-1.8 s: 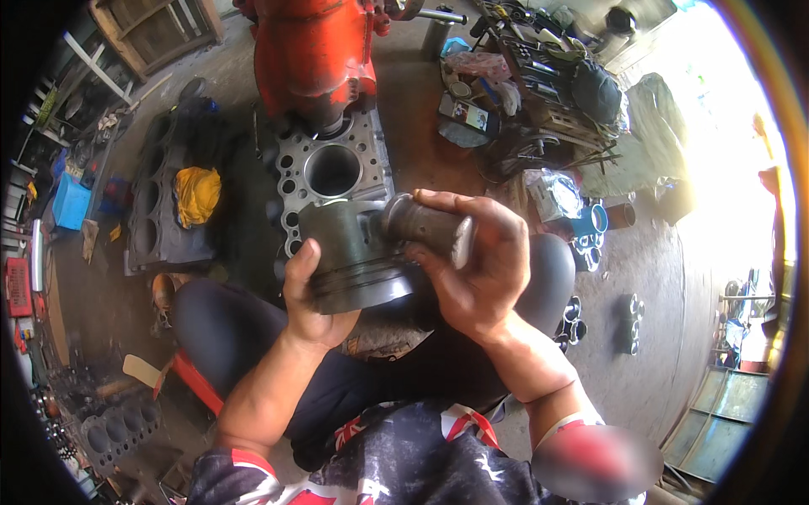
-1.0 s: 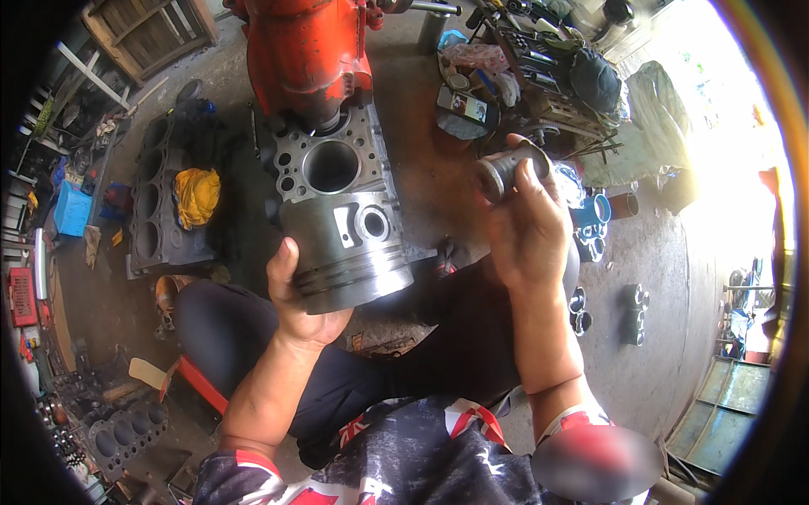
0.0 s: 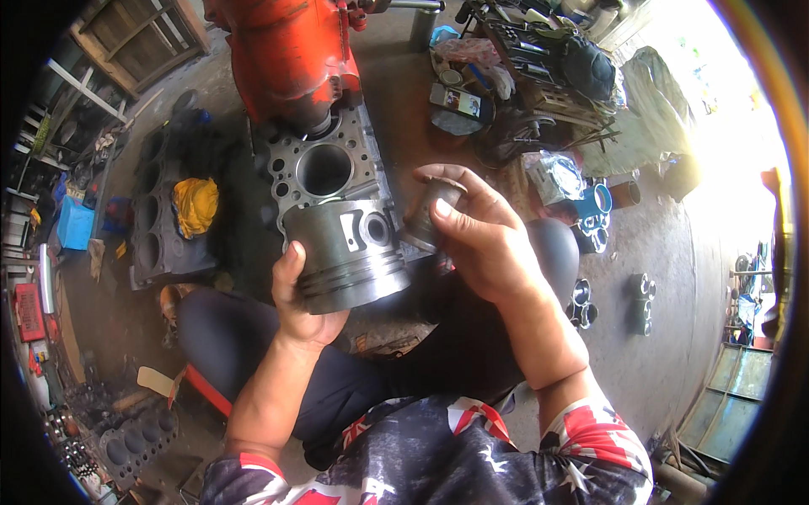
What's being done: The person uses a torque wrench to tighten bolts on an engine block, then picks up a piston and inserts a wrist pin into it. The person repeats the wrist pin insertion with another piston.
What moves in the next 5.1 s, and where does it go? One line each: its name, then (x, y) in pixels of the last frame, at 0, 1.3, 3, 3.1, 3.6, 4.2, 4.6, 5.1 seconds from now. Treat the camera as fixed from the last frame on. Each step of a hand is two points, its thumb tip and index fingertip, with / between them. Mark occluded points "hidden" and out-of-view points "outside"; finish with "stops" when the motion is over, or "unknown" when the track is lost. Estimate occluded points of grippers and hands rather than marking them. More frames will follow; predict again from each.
short flanged steel cylinder tool: (432, 213) (446, 229) (448, 291) (431, 294) hidden hidden hidden (541, 286)
grey metal piston: (346, 255) (360, 272) (401, 297) (400, 300) (394, 303) (566, 195) (512, 295) (509, 272)
left hand: (272, 242)/(334, 212) (311, 265)/(366, 232) (411, 339)/(392, 247) (410, 339)/(395, 252) (402, 338)/(390, 257) (221, 225)/(184, 169) (200, 224)/(182, 195) (220, 218)/(209, 193)
right hand: (434, 202)/(418, 171) (409, 253)/(421, 212) (429, 303)/(434, 274) (427, 309)/(421, 283) (417, 308)/(402, 281) (570, 221)/(591, 205) (512, 296)/(518, 290) (532, 283)/(542, 285)

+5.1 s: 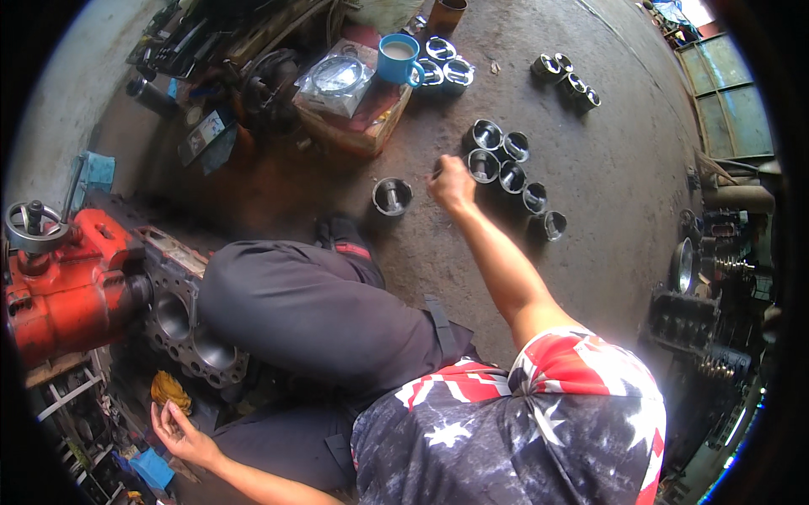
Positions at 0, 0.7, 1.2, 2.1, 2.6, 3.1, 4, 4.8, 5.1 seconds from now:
short flanged steel cylinder tool: (439, 170) hidden hidden (463, 225) (490, 254) (478, 181) (335, 301) (400, 320) (327, 323)
grey metal piston: (482, 165) (479, 162) (459, 178) (428, 247) (340, 403) (242, 451) (175, 498) (186, 494) (183, 493)
left hand: (169, 408)/(153, 402) (182, 404)/(167, 401) (176, 390)/(157, 384) (227, 395)/(170, 369) (467, 328)/(392, 222) (277, 311)/(338, 232) (275, 303)/(319, 248) (271, 302)/(331, 234) (269, 303)/(323, 239)
right hand: (427, 177)/(440, 168) (466, 167)/(495, 158) (458, 194)/(473, 163) (455, 256)/(459, 227) (476, 313)/(467, 246) (471, 207)/(468, 120) (357, 312)/(314, 270) (389, 374)/(480, 252) (358, 328)/(324, 304)

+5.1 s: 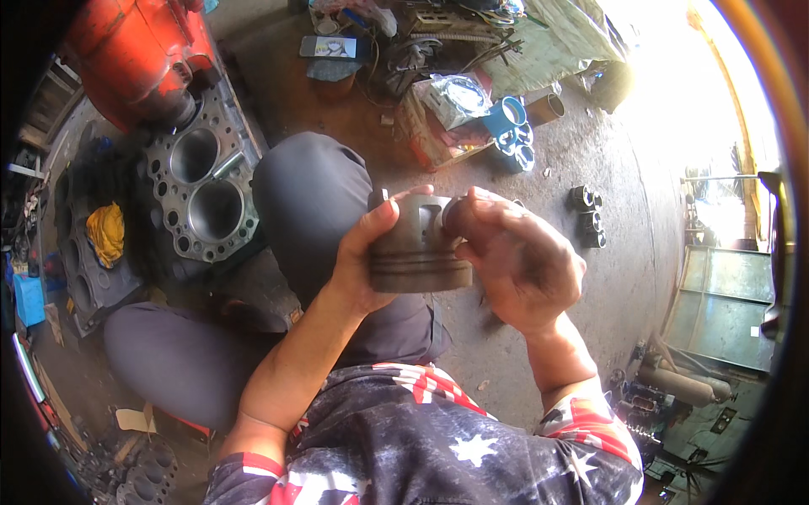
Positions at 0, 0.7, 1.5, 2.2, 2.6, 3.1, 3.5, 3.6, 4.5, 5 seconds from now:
short flanged steel cylinder tool: (480, 227) (544, 237) (569, 226) (514, 294) hidden hidden hidden hidden hidden hidden
grey metal piston: (420, 244) (419, 248) (417, 253) (482, 263) (500, 279) (477, 212) (471, 208) stops
grey metal piston: (514, 213) (514, 213) (514, 213) (514, 213) (514, 213) (514, 213) (514, 213) (514, 213) (507, 212) (501, 249)
left hand: (374, 196)/(433, 187) (367, 198)/(433, 189) (382, 210)/(435, 190) (484, 316)/(465, 199) (447, 284)/(412, 158) (440, 251)/(419, 163) (464, 264)/(436, 182) (467, 264)/(437, 185) (489, 285)/(470, 206) (483, 277)/(463, 204)
right hand: (482, 249)/(523, 205) (501, 272)/(585, 212) (572, 251)/(577, 169) (493, 313)/(490, 297) (507, 301)/(506, 292) (467, 232)/(466, 229) (486, 237)/(500, 233) (501, 237)/(516, 232) (505, 237)/(517, 206) (489, 286)/(500, 247)

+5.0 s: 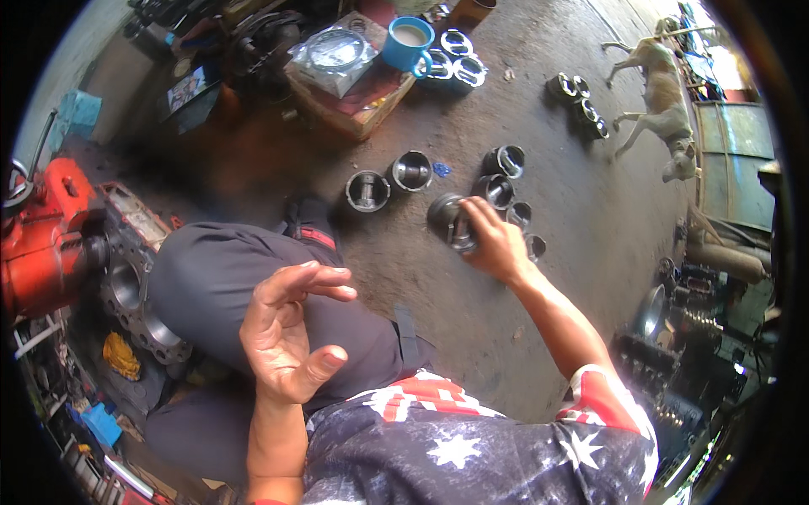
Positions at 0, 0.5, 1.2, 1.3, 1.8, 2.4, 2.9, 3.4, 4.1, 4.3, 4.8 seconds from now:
grey metal piston: (453, 221) (407, 221) stops
grey metal piston: (496, 192) (496, 192) (493, 190) (482, 192) (468, 209) (448, 216) stops
grey metal piston: (518, 215) (518, 215) (518, 215) (518, 215) (518, 215) (516, 216) (505, 214) (484, 199) (459, 179) stops
left hand: (348, 364)/(307, 258) (328, 363)/(290, 258) (329, 340)/(298, 257) (329, 340)/(296, 256) (325, 338)/(293, 262) (329, 339)/(295, 259) (349, 346)/(309, 260) (352, 342)/(314, 262) (373, 344)/(334, 266) (380, 343)/(340, 265) (373, 345)/(337, 269)
right hand: (472, 249)/(466, 203) (452, 230)/(471, 201) (477, 191)/(509, 188) (472, 204)/(505, 183) (460, 227)/(488, 192) (514, 241)/(535, 200) (506, 207)/(518, 217) (486, 192)/(501, 204) (501, 177)/(527, 147) (504, 180)/(522, 145) (505, 196)/(521, 159)

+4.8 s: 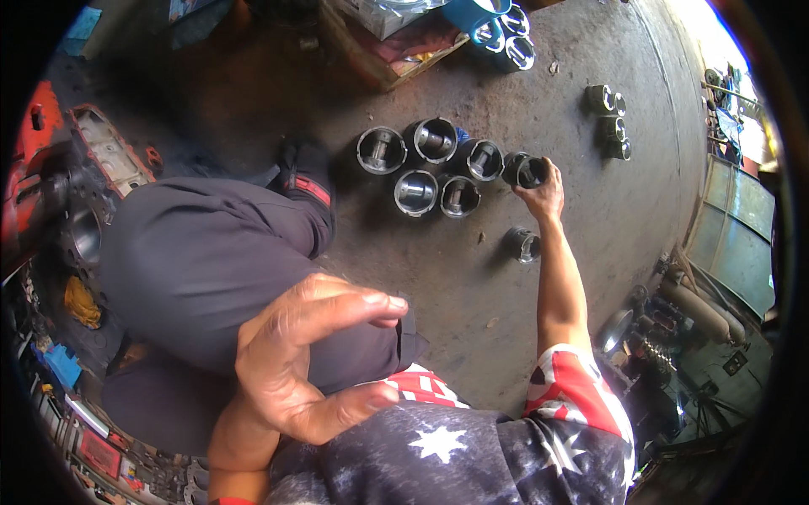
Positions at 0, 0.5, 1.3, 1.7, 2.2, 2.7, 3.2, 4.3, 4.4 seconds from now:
short flanged steel cylinder tool: hidden (604, 287) (600, 304) outside outside outside outside (510, 470) (507, 472)
grey metal piston: (525, 170) (548, 276) (258, 389) (261, 405) (239, 424) (233, 426) (275, 473) outside outside
left hand: (409, 396)/(377, 298) (464, 390)/(461, 294) (171, 282)/(326, 220) (181, 279)/(320, 234) (176, 279)/(302, 249) (174, 279)/(288, 242) (267, 338)/(355, 240) (312, 384)/(370, 264) (327, 388)/(368, 257)
right hand: (520, 190)/(547, 158) (559, 300)/(602, 214) (601, 320)/(642, 225) (369, 503)/outside (297, 501)/outside (315, 483)/outside outside/(482, 471) (421, 453)/(405, 433) (419, 454)/(401, 433)

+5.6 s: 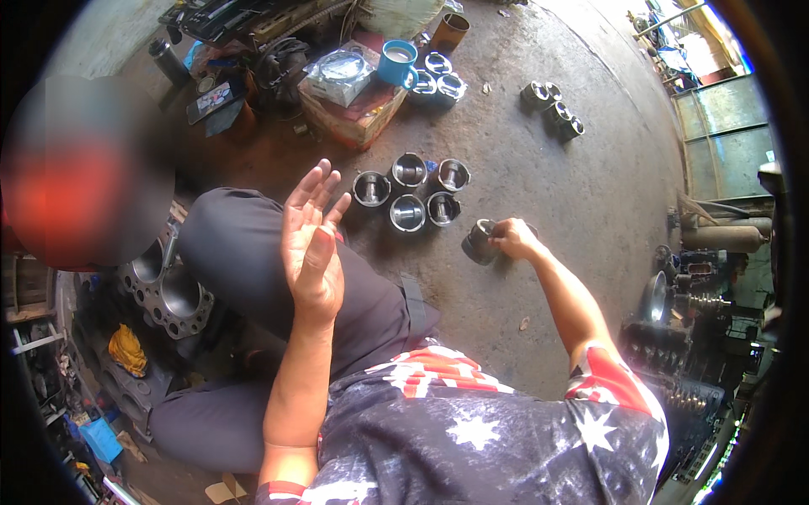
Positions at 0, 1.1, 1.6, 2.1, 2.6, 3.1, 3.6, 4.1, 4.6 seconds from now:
short flanged steel cylinder tool: hidden hidden (522, 260) (481, 228) (527, 133) (477, 161) (435, 207) (437, 211) (470, 170)
grey metal piston: (482, 241) (483, 184) (483, 184) (483, 184) hidden hidden hidden hidden hidden
grey metal piston: hidden (518, 238) (505, 218) (374, 224) (401, 241) (395, 248) stops
left hand: (321, 231)/(314, 169) (369, 225)/(335, 166) (465, 261)/(424, 213) (381, 271)/(362, 204) (416, 288)/(371, 193) (401, 294)/(376, 194) (395, 295)/(376, 195) (402, 296)/(376, 194) (405, 294)/(379, 195)
right hand: (491, 242)/(494, 237) (512, 248)/(542, 233) (516, 236)/(516, 215) (466, 208)/(449, 167) (524, 140)/(529, 101) (477, 193)/(502, 136) (447, 225)/(442, 193) (447, 230)/(440, 202) (472, 202)/(474, 160)

